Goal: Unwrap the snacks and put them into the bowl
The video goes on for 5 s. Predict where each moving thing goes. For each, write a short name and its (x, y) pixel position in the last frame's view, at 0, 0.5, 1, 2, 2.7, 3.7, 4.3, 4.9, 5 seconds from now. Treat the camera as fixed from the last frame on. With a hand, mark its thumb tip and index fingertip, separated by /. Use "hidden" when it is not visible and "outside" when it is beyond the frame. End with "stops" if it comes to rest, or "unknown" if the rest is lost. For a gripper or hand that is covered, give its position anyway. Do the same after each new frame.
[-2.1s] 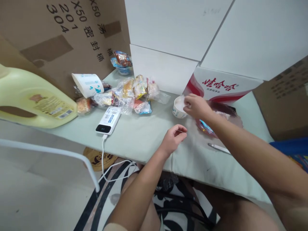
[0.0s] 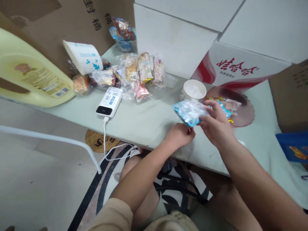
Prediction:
blue snack packets: (190, 112) (218, 132) (211, 129) (198, 125) (213, 143) (209, 139) (216, 138) (206, 137) (205, 136)
clear plastic wrap: (191, 110) (218, 134) (211, 130) (198, 124) (204, 133) (201, 132) (211, 135) (200, 155) (202, 152)
white utility knife: (240, 142) (240, 142) (227, 134) (232, 137) (244, 140) stops
left hand: (192, 131)/(193, 133) (218, 138)/(212, 128) unknown
right hand: (197, 117)/(199, 105) (223, 142)/(226, 130) (231, 138)/(226, 133) (231, 140)/(227, 135) (213, 142)/(208, 137) (217, 143)/(213, 142) (229, 151)/(222, 144) (213, 148)/(210, 140) (208, 149)/(207, 138)

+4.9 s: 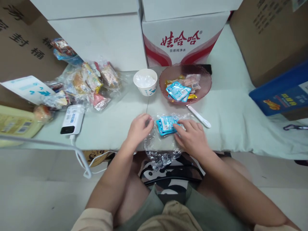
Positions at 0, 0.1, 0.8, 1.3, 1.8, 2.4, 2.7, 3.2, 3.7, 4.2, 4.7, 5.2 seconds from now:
blue snack packets: (167, 125) (166, 124) (171, 123) (173, 118) (179, 115) (198, 92) (201, 91) stops
clear plastic wrap: (161, 144) (161, 142) (162, 137) (166, 138) (165, 135) (166, 137) (161, 137) (163, 134) (158, 136) (159, 137) (162, 136) (160, 132)
left hand: (155, 122)/(154, 125) (156, 119)/(154, 123) (160, 115)/(156, 117) (163, 115)/(160, 117) (160, 116)/(160, 119) (157, 117)/(156, 125) (158, 128)/(157, 119) (154, 124)/(155, 113) (153, 122)/(153, 119) (142, 107)/(142, 110) (147, 110)/(139, 110) (138, 105)/(132, 104)
right hand: (176, 134)/(171, 126) (171, 136)/(168, 125) (175, 132)/(170, 119) (179, 125)/(173, 116) (185, 121)/(176, 112) (207, 90)/(190, 86) (186, 127)/(175, 122) (189, 138)/(175, 124) (187, 142)/(169, 131) (187, 144)/(173, 135) (183, 122)/(182, 117) (191, 115)/(193, 114)

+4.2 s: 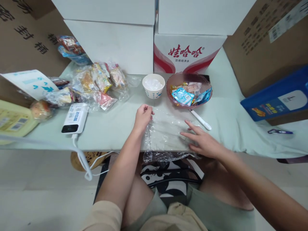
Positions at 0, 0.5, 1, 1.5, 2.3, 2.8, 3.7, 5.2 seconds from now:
clear plastic wrap: (166, 137) (169, 136) (168, 132) (174, 130) (172, 129) (169, 125) (174, 121) (166, 137)
left hand: (152, 108)/(151, 110) (157, 111)/(148, 110) (148, 106)/(142, 104) (150, 106)/(144, 104) (150, 109)/(148, 106) (165, 140)/(164, 136) (150, 120)/(147, 125) (162, 125)/(159, 118)
right hand: (191, 143)/(179, 135) (189, 123)/(187, 119) (198, 117)/(198, 116) (202, 113)/(202, 111) (203, 121)/(200, 118) (187, 143)/(186, 145) (203, 123)/(200, 123) (184, 139)/(181, 125)

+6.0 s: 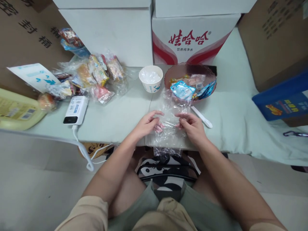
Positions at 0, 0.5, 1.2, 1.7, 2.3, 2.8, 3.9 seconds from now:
clear plastic wrap: (170, 124) (167, 119) (168, 117) (171, 126) (165, 130) (171, 124) (172, 121)
left hand: (161, 119)/(163, 115) (156, 115)/(155, 112) (159, 121)/(160, 115) (159, 120)/(161, 119) (159, 119)/(157, 113) (164, 123)/(163, 116) (160, 124)/(156, 108)
right hand: (177, 119)/(177, 116) (185, 113)/(185, 110) (179, 121)/(177, 116) (181, 125)/(185, 105) (177, 145)/(170, 137) (181, 121)/(183, 110) (181, 122)/(185, 113)

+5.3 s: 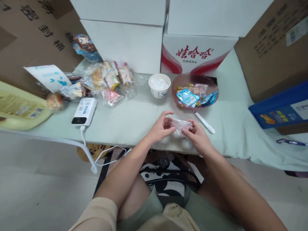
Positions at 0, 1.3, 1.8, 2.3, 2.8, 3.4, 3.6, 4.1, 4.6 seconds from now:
clear plastic wrap: (180, 126) (159, 81) stops
yellow snack packet: (125, 74) (125, 74) (125, 74) (125, 74) (126, 77) (200, 84) (185, 117) (178, 121) (156, 109)
clear plastic wrap: (127, 78) (127, 78) (127, 78) (127, 78) (127, 83) (203, 101) (182, 132) (180, 124) (156, 109)
left hand: (178, 129)/(174, 116) (163, 119)/(166, 121) (177, 119)/(179, 121) (176, 115)/(177, 117) (159, 115)/(161, 115) (174, 125)/(174, 108) (183, 136)/(181, 102) (187, 128)/(183, 109) (162, 109)/(152, 101)
right hand: (182, 128)/(185, 124) (159, 75)/(160, 75) (194, 112)/(193, 110) (178, 109)/(173, 104) (123, 81)/(125, 72) (189, 85)/(175, 83) (186, 114)/(193, 101) (188, 123)/(181, 113) (203, 125)/(205, 123)

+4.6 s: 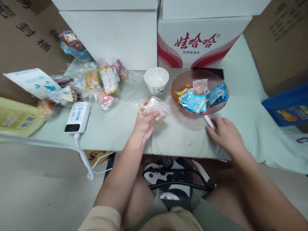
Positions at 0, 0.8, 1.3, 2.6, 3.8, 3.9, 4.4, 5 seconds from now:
white utility knife: (210, 123) (189, 127) (184, 123) (206, 127) stops
yellow snack packet: (154, 111) (175, 122) (172, 118) (174, 128) (168, 136) (170, 135) (163, 144) (210, 74)
clear plastic wrap: (154, 110) (175, 122) (172, 118) (172, 125) (161, 134) (161, 133) (147, 127) (160, 132)
left hand: (160, 112)/(148, 102) (184, 126)/(179, 114) (175, 117)/(170, 108) (142, 112)/(138, 109) (150, 107)/(153, 115) (145, 105)/(148, 113) (120, 104)/(122, 109) (139, 104)/(137, 108)
right hand: (209, 126)/(210, 123) (188, 131)/(181, 128) (187, 129)/(183, 125) (214, 129)/(210, 123) (176, 141)/(168, 134) (177, 139)/(169, 134) (165, 147)/(164, 134) (201, 105)/(205, 87)

